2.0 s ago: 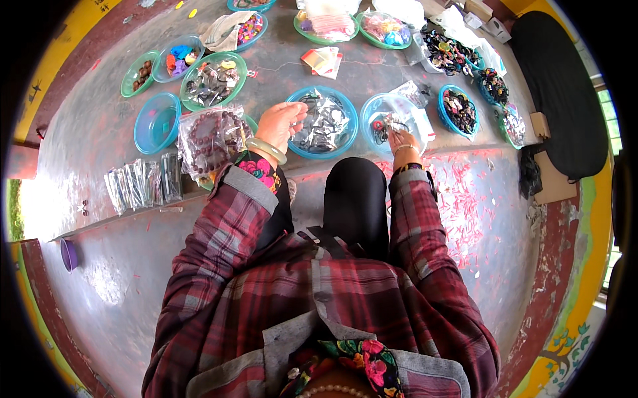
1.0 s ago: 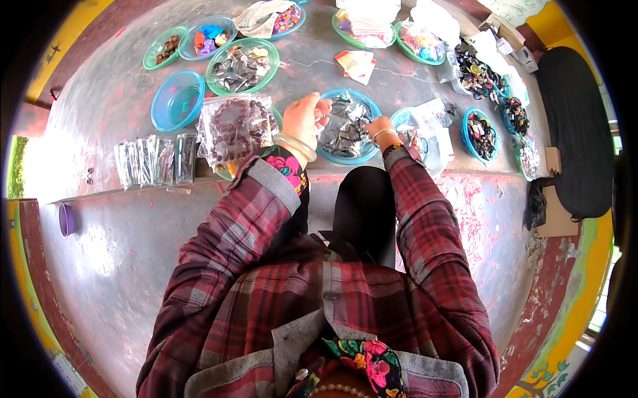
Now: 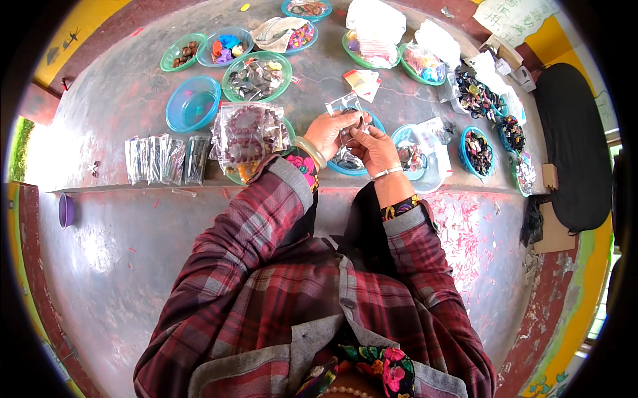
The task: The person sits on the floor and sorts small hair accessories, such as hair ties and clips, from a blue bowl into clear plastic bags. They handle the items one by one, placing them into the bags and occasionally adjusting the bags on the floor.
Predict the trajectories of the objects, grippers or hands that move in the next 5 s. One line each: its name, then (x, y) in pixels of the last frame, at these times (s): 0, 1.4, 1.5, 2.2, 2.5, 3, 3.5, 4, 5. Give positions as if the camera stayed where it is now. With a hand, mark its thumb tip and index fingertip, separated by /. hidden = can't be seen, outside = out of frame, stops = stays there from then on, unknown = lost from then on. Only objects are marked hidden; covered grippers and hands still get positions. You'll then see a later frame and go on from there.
clear packet with dark round hair tie: (347, 112) (347, 121) (355, 115) (354, 114) (409, 119) (406, 155) hidden hidden hidden
clear packet with dark decorated hair tie: hidden hidden hidden hidden hidden hidden hidden (349, 153) (342, 109)
left hand: (355, 114)/(363, 115) (325, 92)/(346, 101) (333, 95)/(353, 105) (357, 117)/(361, 123) (345, 111)/(350, 123) (335, 109)/(343, 120) (317, 102)/(326, 107) (318, 103)/(329, 109) (347, 105)/(355, 106)
right hand: (355, 131)/(354, 127) (358, 129)/(353, 130) (365, 124)/(358, 124) (372, 125)/(370, 125) (417, 132)/(415, 131) (425, 182)/(424, 185) (356, 159)/(356, 156) (353, 162)/(355, 158) (350, 127)/(346, 128)

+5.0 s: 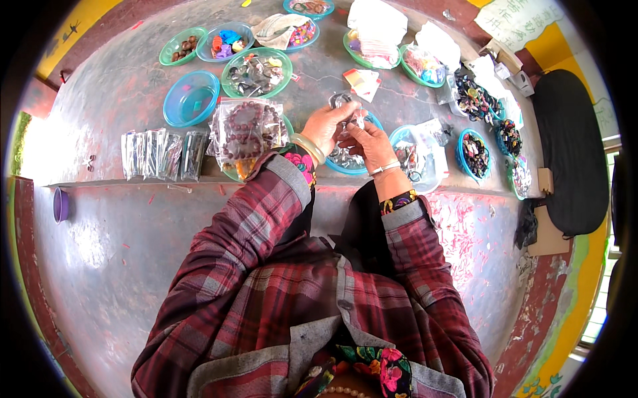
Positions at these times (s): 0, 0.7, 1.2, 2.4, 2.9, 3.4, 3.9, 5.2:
clear packet with dark decorated hair tie: (344, 107) (339, 113) (345, 118) (411, 160) hidden hidden hidden hidden
clear packet with black oval hair tie: hidden hidden hidden hidden hidden hidden (326, 135) (331, 107)
left hand: (348, 104)/(357, 106) (347, 106)/(351, 111) (338, 97)/(345, 100) (315, 94)/(328, 101) (307, 95)/(321, 101) (308, 96)/(322, 101) (306, 96)/(317, 101) (316, 87)/(328, 87)
right hand: (351, 126)/(346, 126) (347, 129)/(344, 129) (350, 131)/(345, 133) (415, 169)/(412, 172) (340, 137)/(343, 134) (331, 140)/(332, 139) (333, 132)/(336, 130) (352, 116)/(350, 115)

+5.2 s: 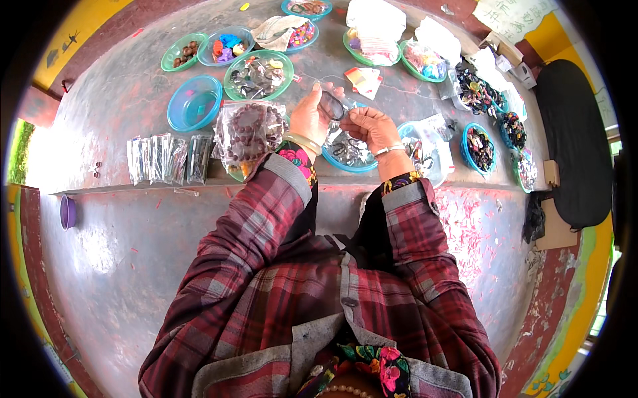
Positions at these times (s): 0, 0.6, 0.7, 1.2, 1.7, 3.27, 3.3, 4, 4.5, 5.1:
clear packet with black oval hair tie: (332, 105) (348, 105) (354, 99) (358, 95) (332, 98) (411, 154) (410, 155) (408, 155) (408, 155) hidden
left hand: (316, 87)/(328, 86) (337, 92)/(346, 99) (353, 103)/(355, 111) (359, 111)/(360, 115) (345, 100)/(355, 101) (313, 91)/(324, 97) (314, 91)/(325, 97) (294, 93)/(305, 97) (297, 94)/(309, 98) (332, 94)/(340, 101)
right hand: (354, 114)/(352, 113) (368, 104)/(365, 106) (374, 102)/(372, 103) (380, 101)/(377, 102) (354, 108)/(349, 106) (419, 162)/(416, 164) (419, 162)/(415, 165) (329, 129)/(330, 128) (338, 122)/(339, 125) (353, 118)/(346, 107)

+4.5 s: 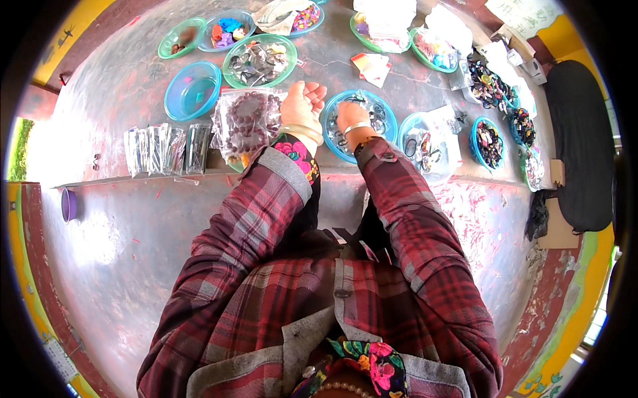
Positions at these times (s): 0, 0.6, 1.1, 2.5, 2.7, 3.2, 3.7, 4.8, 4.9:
clear packet with thin brown hair tie: (349, 101) (342, 96) (364, 115) (367, 111) (371, 110) (377, 108) (403, 121) hidden hidden
left hand: (300, 83)/(312, 87) (338, 84)/(346, 91) (369, 106)/(378, 109) (361, 106)/(363, 108) (365, 110)/(368, 113) (361, 110)/(364, 112) (357, 102)/(355, 110) (306, 82)/(325, 92) (308, 83)/(328, 94)
right hand: (343, 111)/(344, 114) (360, 109)/(352, 98) (374, 95)/(368, 95) (380, 91)/(375, 92) (382, 93)/(379, 92) (388, 87)/(383, 89) (419, 113)/(416, 119) (366, 97)/(370, 98) (361, 101)/(365, 101)

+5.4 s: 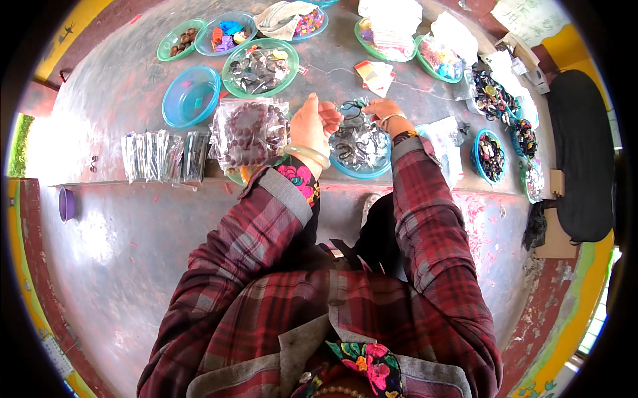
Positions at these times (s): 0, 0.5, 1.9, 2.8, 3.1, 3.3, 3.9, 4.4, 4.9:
clear packet with green-beaded black hair tie: (354, 109) (345, 95) (340, 109) (426, 165) (421, 159) hidden hidden hidden hidden
clear packet with black hair tie and ornament: hidden hidden hidden hidden hidden hidden hidden (375, 126) (373, 93)
left hand: (314, 95)/(328, 107) (364, 111)/(372, 108) (325, 91)/(336, 88) (318, 92)/(323, 105) (318, 93)/(323, 104) (315, 94)/(321, 104) (323, 95)/(330, 106) (326, 96)/(333, 107) (355, 100)/(364, 103)
right hand: (363, 110)/(364, 110) (362, 116)/(362, 110) (365, 121)/(357, 125) (441, 170)/(438, 167) (434, 165)/(435, 166) (399, 136)/(397, 131) (374, 126)/(369, 119) (389, 127)/(386, 123) (390, 104)/(388, 106)

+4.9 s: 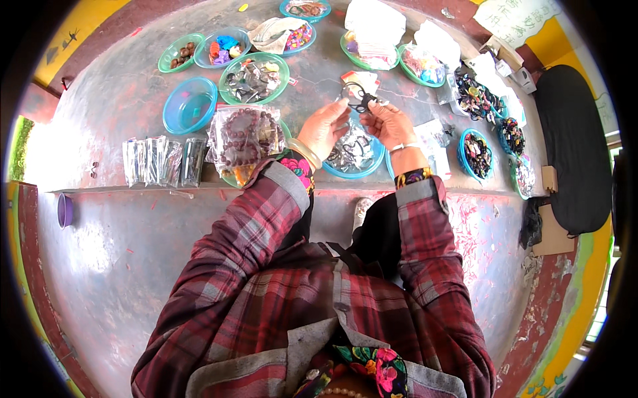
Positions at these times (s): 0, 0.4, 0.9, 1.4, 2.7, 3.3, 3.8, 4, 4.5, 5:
clear packet with black hair tie and ornament: (358, 98) (331, 102) (330, 109) (345, 116) (409, 159) hidden hidden hidden hidden hidden
clear packet with bent black hair tie: hidden hidden hidden hidden hidden (366, 130) (348, 109) (341, 105) (332, 107) (340, 112)
left hand: (339, 101)/(347, 105) (343, 108)/(354, 109) (325, 96)/(334, 97) (322, 97)/(331, 99) (309, 97)/(314, 109) (310, 99)/(315, 109) (350, 111)/(359, 115) (339, 102)/(351, 107) (348, 114)/(357, 116) (337, 101)/(344, 104)
right hand: (371, 104)/(370, 106) (346, 119)/(341, 120) (342, 122)/(336, 126) (359, 124)/(356, 129) (357, 156)/(359, 156) (373, 134)/(377, 134) (359, 126)/(354, 122) (350, 122)/(347, 127) (345, 125)/(345, 135) (347, 130)/(348, 139)

